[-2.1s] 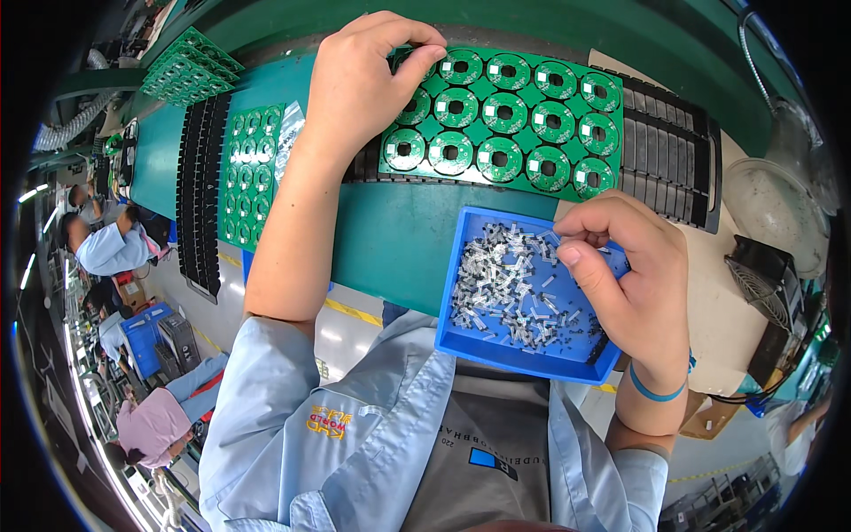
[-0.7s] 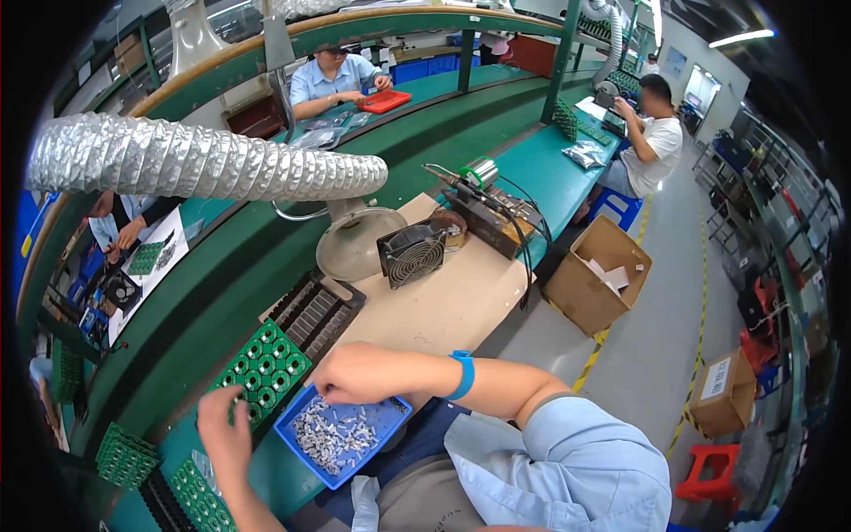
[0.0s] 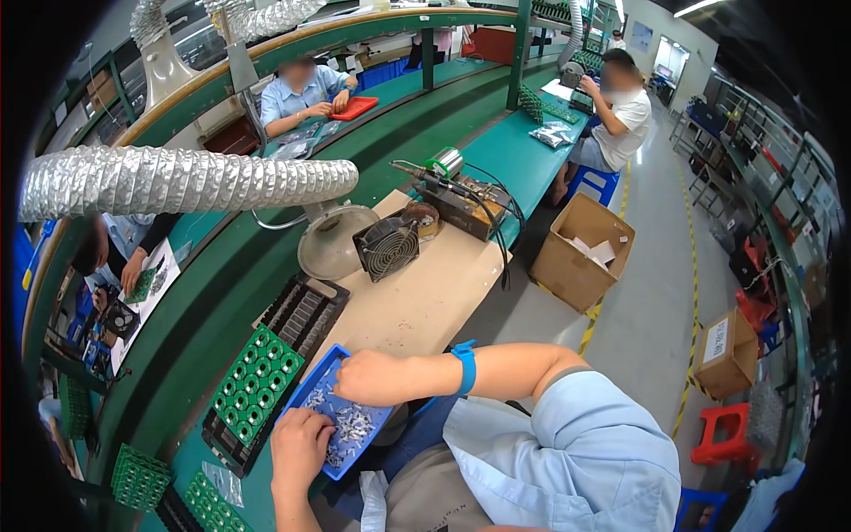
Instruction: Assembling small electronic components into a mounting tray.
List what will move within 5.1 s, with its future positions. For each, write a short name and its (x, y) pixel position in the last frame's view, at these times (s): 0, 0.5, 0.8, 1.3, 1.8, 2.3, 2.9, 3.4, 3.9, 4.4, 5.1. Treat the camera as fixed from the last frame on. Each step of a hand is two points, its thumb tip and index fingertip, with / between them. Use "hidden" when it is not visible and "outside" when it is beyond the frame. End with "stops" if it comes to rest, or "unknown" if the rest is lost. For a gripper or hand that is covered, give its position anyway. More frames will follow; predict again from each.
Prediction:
left hand: (327, 432)/(327, 426) (322, 430)/(321, 423) (325, 434)/(323, 423) (319, 433)/(317, 420) (316, 439)/(314, 432) (302, 432)/(300, 428) (293, 425)/(292, 423) (273, 399)/(278, 388) (248, 371)/(260, 360) (243, 383)/(257, 365) (258, 363)/(265, 362)
right hand: (352, 386)/(355, 386) (348, 394)/(347, 390) (345, 396)/(342, 393) (345, 392)/(334, 394) (330, 390)/(322, 389) (312, 414)/(312, 409) (306, 414)/(307, 408) (279, 389)/(281, 386) (255, 365)/(254, 365) (249, 369)/(248, 371) (278, 338)/(270, 337)

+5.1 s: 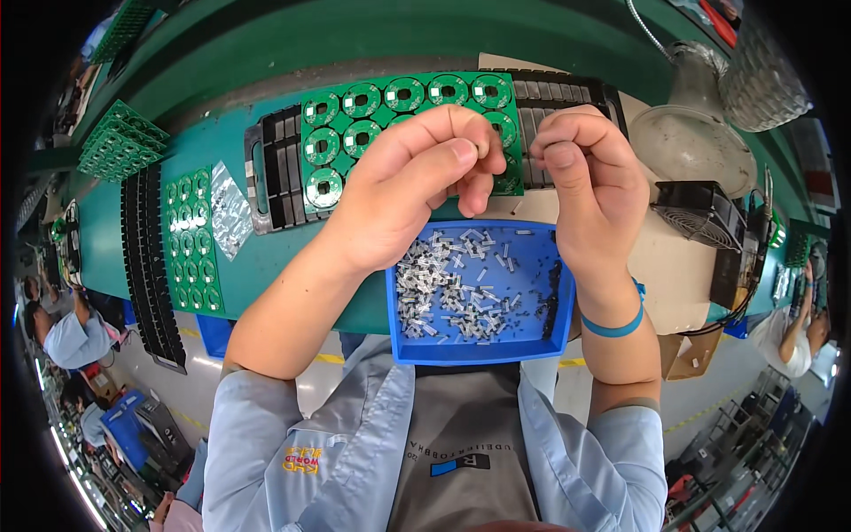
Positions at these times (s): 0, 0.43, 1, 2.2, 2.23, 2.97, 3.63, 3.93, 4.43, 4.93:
small silver metal component: hidden (527, 158) (525, 175) (514, 170) (513, 169) (510, 165) (510, 169) (520, 160) (516, 167) hidden
left hand: (473, 148)/(485, 157) (486, 157)/(494, 161) (493, 175)/(504, 161) (491, 180)/(498, 165) (490, 179)/(498, 163) (490, 177)/(495, 166) (489, 178)/(498, 170) (499, 165)/(505, 158) (502, 166)/(508, 169) (397, 145)/(403, 96)
right hand: (540, 147)/(535, 135) (530, 166)/(530, 156) (527, 173)/(537, 168) (517, 174)/(528, 173) (516, 174)/(527, 173) (514, 169)/(513, 149) (511, 174)/(513, 151) (523, 170)/(523, 155) (527, 171)/(521, 158) (467, 170)/(469, 160)

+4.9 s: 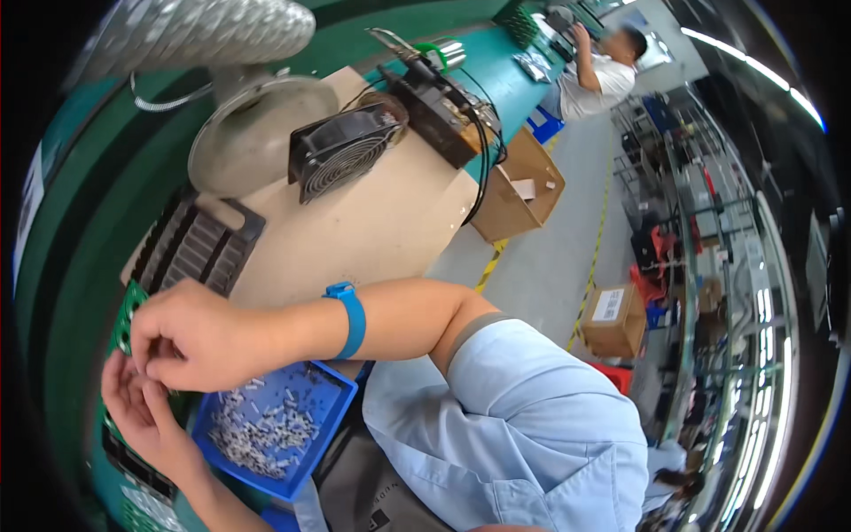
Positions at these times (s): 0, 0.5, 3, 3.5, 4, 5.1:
left hand: (146, 383)/(120, 352) (141, 382)/(128, 359) (107, 359)/(105, 352) unknown
right hand: (162, 372)/(154, 370) (167, 358)/(146, 352) (203, 371)/(182, 372) (208, 373)/(186, 375) unknown

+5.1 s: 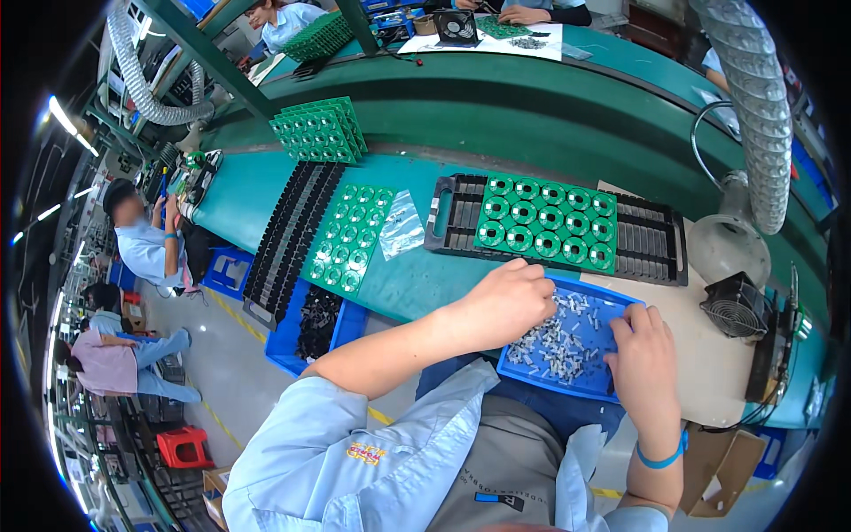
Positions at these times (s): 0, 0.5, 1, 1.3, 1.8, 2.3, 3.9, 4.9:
small silver metal component: hidden hidden hidden hidden (631, 237) (606, 227) (621, 240) (621, 242)
left hand: (538, 316)/(545, 308) (544, 320)/(546, 315) (552, 320)/(558, 316) (551, 324)/(563, 322) (621, 246)/(629, 238) (597, 227)/(602, 218) (604, 247)/(608, 233) (604, 249)/(605, 238)
right hand: (617, 343)/(617, 331) (618, 352)/(618, 353) (617, 353)/(614, 347) (613, 345)/(609, 337) (652, 243)/(649, 231) (634, 238)/(641, 216) (622, 252)/(628, 237) (619, 255)/(626, 237)

